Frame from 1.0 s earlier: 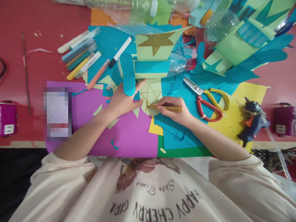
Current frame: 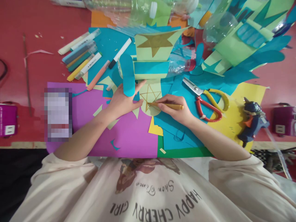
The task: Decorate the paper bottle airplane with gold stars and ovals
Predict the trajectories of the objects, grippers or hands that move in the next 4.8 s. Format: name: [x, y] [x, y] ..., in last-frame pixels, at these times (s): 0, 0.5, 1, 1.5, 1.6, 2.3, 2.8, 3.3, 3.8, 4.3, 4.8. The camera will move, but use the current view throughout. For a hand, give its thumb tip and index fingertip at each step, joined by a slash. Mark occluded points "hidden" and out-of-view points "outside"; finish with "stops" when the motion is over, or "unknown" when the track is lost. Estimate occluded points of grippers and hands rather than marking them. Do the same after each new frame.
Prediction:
gold marker: [169, 106] [169, 107] [171, 106] [170, 107] [169, 108] [168, 109] [170, 107] [170, 106] [170, 106] [171, 107] [173, 100]
right hand: [156, 105]/[155, 106] [156, 107]/[156, 109] [158, 105]/[157, 107] [156, 106]/[156, 108] [156, 107]/[156, 110] [156, 108]/[156, 110] [157, 106]/[157, 109] [158, 105]/[157, 107] [157, 105]/[158, 108] [157, 106]/[158, 109] [164, 99]/[158, 99]

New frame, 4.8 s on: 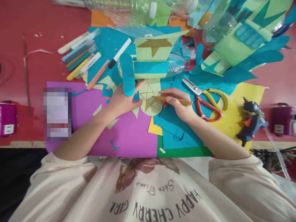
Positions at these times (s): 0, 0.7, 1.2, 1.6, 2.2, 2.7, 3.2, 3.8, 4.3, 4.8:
right hand: [164, 98]/[158, 98] [155, 103]/[154, 106] [157, 101]/[155, 105] [156, 103]/[155, 107] [157, 101]/[155, 106] [160, 95]/[158, 100] [154, 96]/[161, 100] [152, 98]/[162, 102] [153, 97]/[162, 101] [153, 99]/[162, 102]

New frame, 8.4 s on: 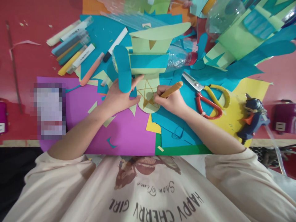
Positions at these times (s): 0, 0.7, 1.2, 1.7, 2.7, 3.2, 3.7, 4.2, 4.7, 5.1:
gold marker: [168, 92] [168, 92] [174, 88] [172, 90] [172, 91] [172, 90] [173, 89] [174, 87] [175, 86] [172, 88]
right hand: [154, 98]/[161, 100] [153, 98]/[161, 100] [156, 94]/[165, 98] [153, 91]/[162, 96] [153, 91]/[163, 96] [154, 90]/[163, 96] [154, 90]/[163, 95] [155, 89]/[164, 95] [157, 90]/[165, 95] [157, 93]/[165, 96]

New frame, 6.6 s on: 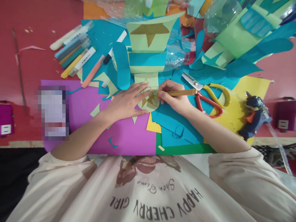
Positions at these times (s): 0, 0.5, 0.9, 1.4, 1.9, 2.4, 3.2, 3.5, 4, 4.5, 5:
gold marker: [178, 94] [175, 94] [171, 96] [170, 94] stops
right hand: [153, 92]/[160, 95] [152, 93]/[163, 98] [149, 97]/[161, 103] [153, 98]/[162, 102] [151, 96]/[161, 101] [151, 95]/[160, 99] [150, 93]/[161, 99] [151, 93]/[161, 99] stops

